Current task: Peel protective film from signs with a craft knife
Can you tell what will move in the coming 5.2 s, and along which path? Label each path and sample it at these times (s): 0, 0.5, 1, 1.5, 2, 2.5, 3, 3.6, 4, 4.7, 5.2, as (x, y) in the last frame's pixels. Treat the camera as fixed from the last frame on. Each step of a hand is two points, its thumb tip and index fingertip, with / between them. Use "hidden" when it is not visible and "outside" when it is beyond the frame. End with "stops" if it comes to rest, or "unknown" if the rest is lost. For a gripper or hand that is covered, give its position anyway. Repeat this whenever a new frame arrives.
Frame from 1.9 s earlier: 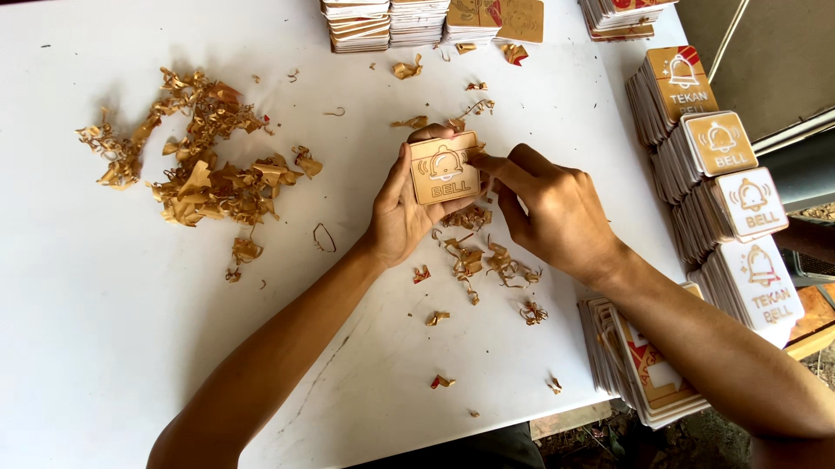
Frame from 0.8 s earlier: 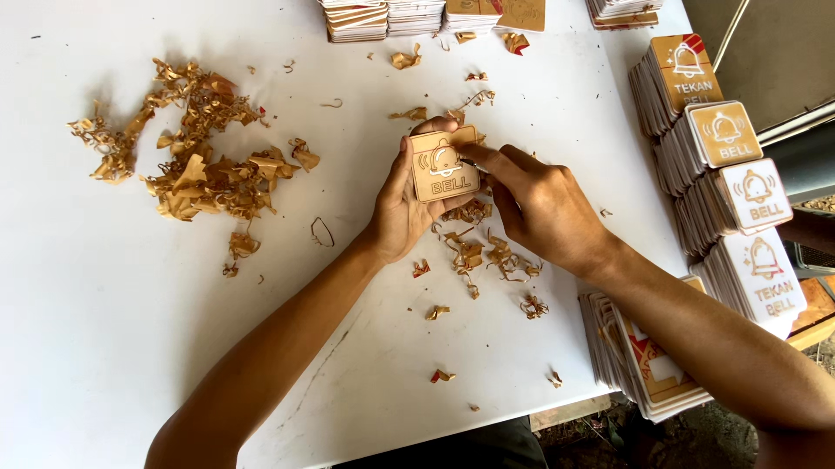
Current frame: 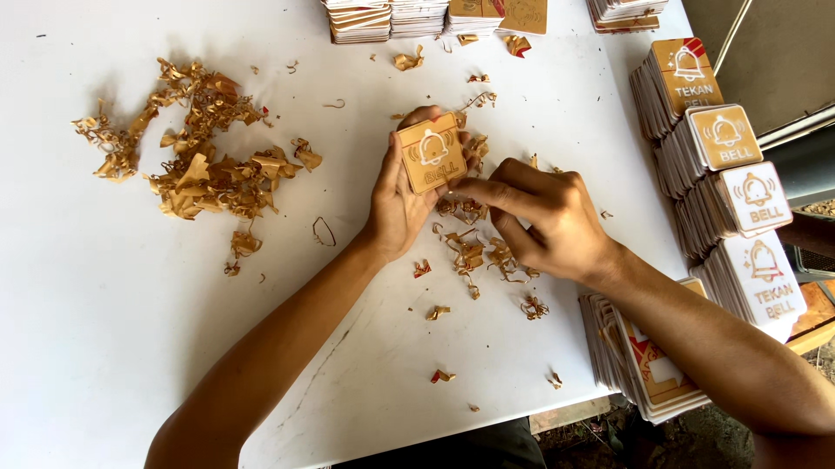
small square tan BELL sign: (432, 152) (425, 151) (441, 162) (448, 165) (452, 164) (453, 165) stops
metal craft knife: (469, 229) (468, 272) (487, 168) (480, 174) hidden hidden hidden (492, 175) stops
left hand: (389, 135)/(436, 110) (416, 151)/(428, 112) (435, 168)/(444, 121) (428, 169)/(452, 123) (432, 163)/(460, 119) (445, 170)/(457, 123) (446, 173)/(456, 124) (445, 187)/(461, 128) (439, 188)/(462, 124) (417, 151)/(462, 126) (420, 150)/(463, 125)
right hand: (493, 193)/(455, 185) (478, 280)/(434, 270) (495, 183)/(466, 161) (494, 183)/(463, 167) (499, 179)/(473, 166) (497, 184)/(470, 172) (494, 182)/(467, 173) (482, 184)/(468, 171) (484, 188)/(464, 165) (489, 176)/(468, 166) (488, 177)/(465, 171)

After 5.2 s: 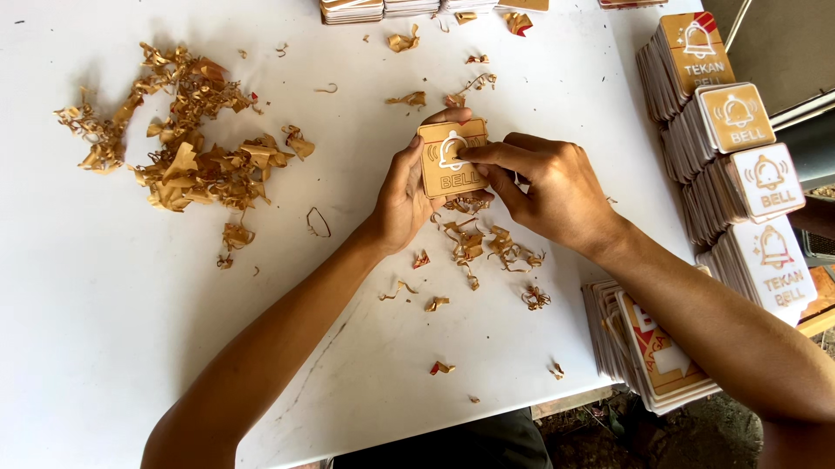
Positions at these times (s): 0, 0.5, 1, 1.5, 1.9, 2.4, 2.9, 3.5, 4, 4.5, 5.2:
small square tan BELL sign: (454, 156) (458, 158) (462, 163) (462, 164) (461, 162) (460, 160) (462, 163) (464, 163) (443, 144) (438, 142) (445, 147)
metal craft knife: (491, 165) (493, 162) (467, 162) (466, 163) (479, 161) (484, 154) (476, 164) (474, 164) (509, 118) (505, 154) (507, 156)
left hand: (415, 136)/(460, 109) (417, 136)/(465, 110) (425, 143)/(472, 119) (429, 140)/(475, 119) (425, 140)/(468, 122) (430, 142)/(473, 121) (426, 140)/(472, 116) (429, 134)/(477, 119) (406, 127)/(453, 106) (413, 127)/(440, 107) (422, 132)/(447, 109)
right hand: (487, 164)/(463, 158) (481, 168)/(462, 148) (480, 167)/(463, 162) (478, 168)/(463, 169) (473, 165)/(457, 156) (494, 153)/(482, 105) (474, 163)/(457, 162) (473, 164)/(452, 160) (515, 130)/(524, 68) (491, 150)/(473, 144) (499, 149)/(479, 147)

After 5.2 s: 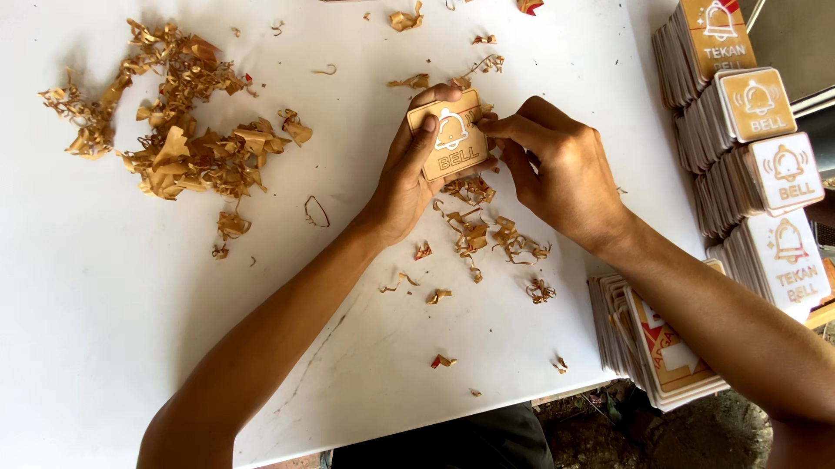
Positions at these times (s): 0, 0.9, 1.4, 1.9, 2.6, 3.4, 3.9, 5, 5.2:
small square tan BELL sign: (449, 134) (443, 132) (444, 137) (444, 139) (441, 129) (441, 128) (440, 125) (435, 123) (435, 121)
metal craft knife: (514, 145) (517, 135) (520, 142) (520, 144) (498, 155) (493, 174) (493, 176) (497, 135) (498, 155)
left hand: (425, 118)/(452, 94) (430, 118)/(454, 96) (429, 119)/(455, 102) (432, 121)/(459, 103) (406, 106)/(450, 88) (401, 108)/(437, 103) (399, 110)/(431, 105) (394, 106)/(429, 86) (395, 105)/(428, 84)
right hand: (506, 137)/(486, 134) (505, 134)/(490, 113) (507, 134)/(484, 129) (503, 138)/(485, 132) (479, 159)/(469, 142) (480, 170)/(456, 162) (477, 174)/(454, 165) (490, 147)/(470, 121) (486, 161)/(468, 137)

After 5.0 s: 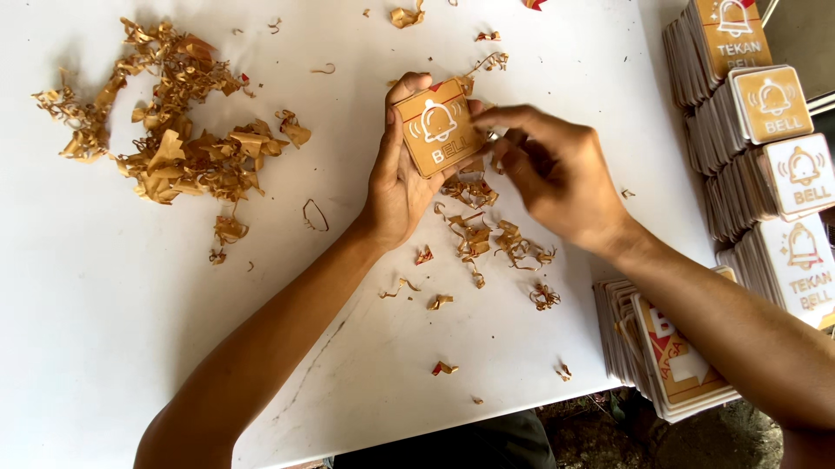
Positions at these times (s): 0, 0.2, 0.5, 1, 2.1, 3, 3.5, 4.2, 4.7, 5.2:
metal craft knife: (501, 138) (502, 158) (498, 196) (500, 161) (503, 166) (502, 143) (499, 163) (498, 166) (494, 168) (488, 171)
left hand: (394, 109)/(431, 87) (395, 108)/(430, 86) (390, 106)/(426, 87) (396, 108)/(425, 104) (389, 105)/(418, 103) (376, 107)/(410, 96) (381, 106)/(415, 102) stops
right hand: (494, 150)/(473, 124) (490, 164)/(471, 140) (486, 191)/(456, 186) (480, 166)/(468, 153) (492, 167)/(480, 156) (507, 155)/(486, 131) (482, 167)/(463, 148) (479, 171)/(457, 156) stops

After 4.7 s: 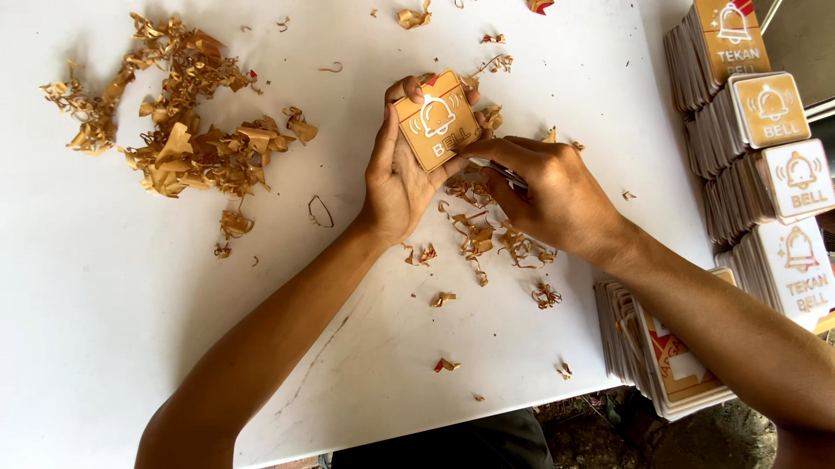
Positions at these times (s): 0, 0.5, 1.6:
right hand: (480, 175)/(460, 153) (482, 173)/(460, 152) (491, 165)/(484, 109)

